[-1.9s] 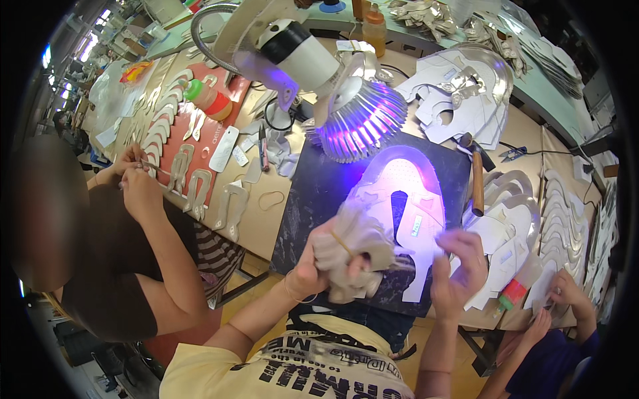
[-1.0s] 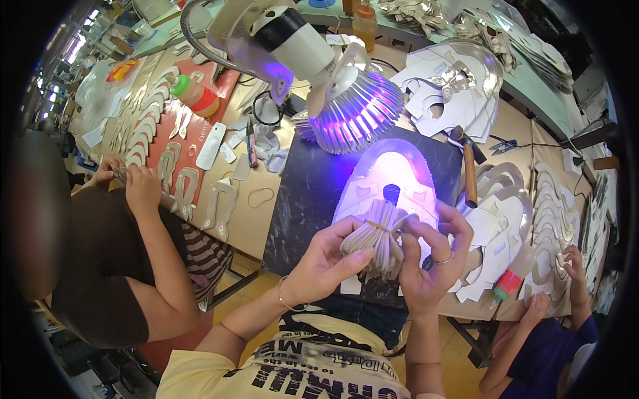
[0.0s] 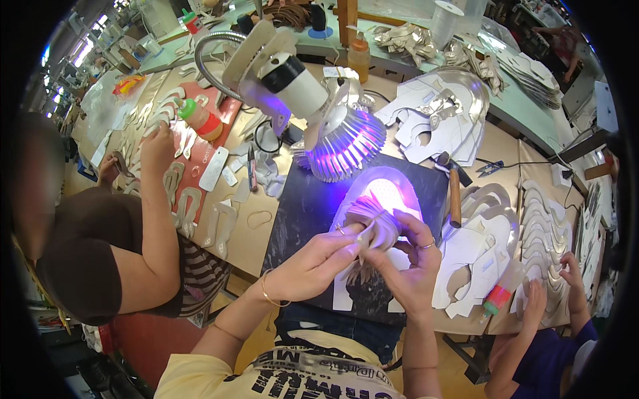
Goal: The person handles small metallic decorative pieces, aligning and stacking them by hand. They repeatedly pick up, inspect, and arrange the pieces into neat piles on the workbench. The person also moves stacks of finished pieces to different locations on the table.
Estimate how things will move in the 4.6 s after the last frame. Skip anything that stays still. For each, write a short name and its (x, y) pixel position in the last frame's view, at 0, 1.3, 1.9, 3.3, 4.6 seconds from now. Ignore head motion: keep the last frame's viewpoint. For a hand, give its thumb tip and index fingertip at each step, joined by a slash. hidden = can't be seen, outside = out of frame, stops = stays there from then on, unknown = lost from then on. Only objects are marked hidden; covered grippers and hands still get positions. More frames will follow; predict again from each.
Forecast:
bundle of metallic U-shaped trim pieces: (371, 227) (374, 211) (362, 215) (371, 226) (400, 244)
left hand: (353, 247)/(371, 242) (348, 185)/(376, 187) (371, 218)/(374, 198) (374, 232)/(372, 214) (401, 254)/(402, 222)
right hand: (374, 251)/(394, 214) (403, 195)/(404, 168) (393, 226)/(393, 188) (401, 221)/(378, 200) (431, 234)/(400, 213)

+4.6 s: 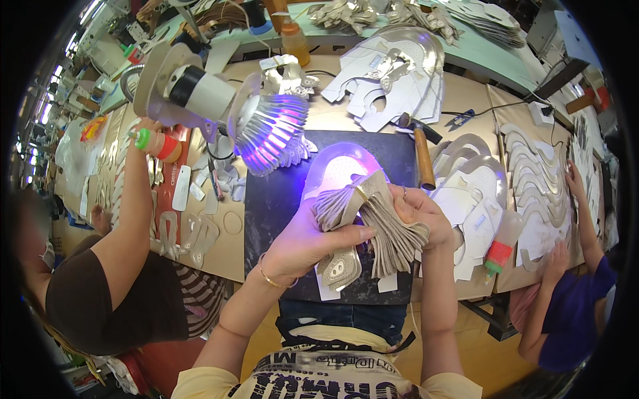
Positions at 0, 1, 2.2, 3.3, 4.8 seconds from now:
bundle of metallic U-shaped trim pieces: (367, 221) (524, 240) (545, 207) (542, 207) (534, 203)
left hand: (368, 233)/(366, 197) (529, 241)/(526, 236) (548, 205)/(542, 203) (546, 205)/(538, 204) (545, 201)/(535, 203)
right hand: (399, 205)/(363, 188) (541, 245)/(536, 217) (546, 235)/(553, 231) (541, 235)/(549, 231) (533, 235)/(535, 227)

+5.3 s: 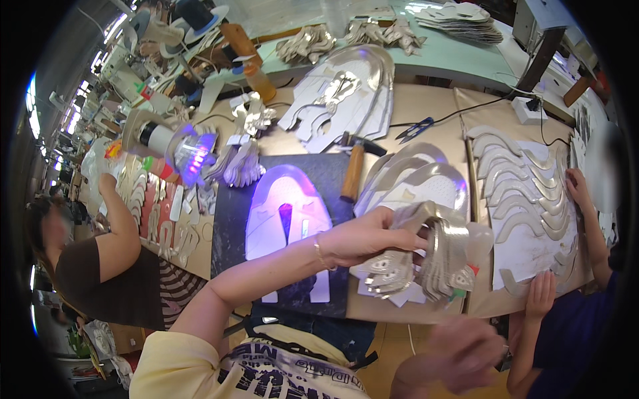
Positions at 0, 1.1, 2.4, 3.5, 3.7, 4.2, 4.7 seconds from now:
bundle of metallic U-shaped trim pieces: (427, 249) (285, 259) (286, 251) (286, 262) (284, 259) (246, 250) (251, 246)
stack of white shoe uppers with metallic toe trim: (411, 199) (411, 199) (411, 199) (411, 199) (411, 199) (411, 199) (417, 228)
left hand: (423, 240)/(431, 239) (266, 254)/(287, 231) (265, 245)/(284, 222) (273, 259)/(290, 239) (269, 257)/(286, 235) (233, 244)/(251, 221) (236, 243)/(253, 219)
right hand: (473, 392)/(464, 366) outside/(142, 395) outside (348, 261)/(362, 235) (418, 206)/(428, 188) (331, 243)/(347, 221) (461, 185)/(456, 168)

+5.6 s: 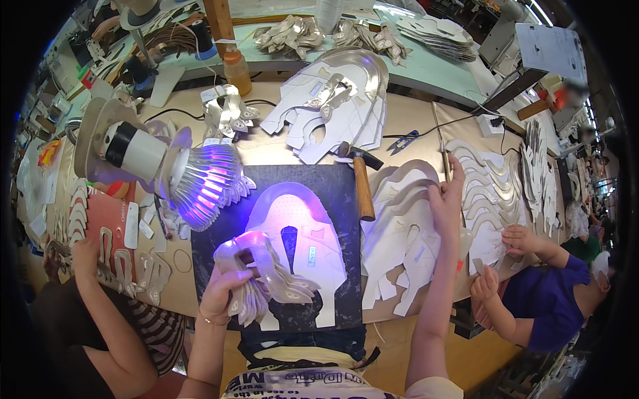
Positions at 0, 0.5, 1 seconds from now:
bundle of metallic U-shaped trim pieces: (260, 271) (261, 273) (287, 260)
stack of white shoe uppers with metallic toe trim: (404, 234) (404, 237) (387, 243)
left hand: (246, 274)/(253, 240) (247, 275)/(254, 240) (284, 268)/(286, 245)
right hand: (432, 189)/(440, 167) (430, 189)/(423, 174) (378, 223)/(384, 187)

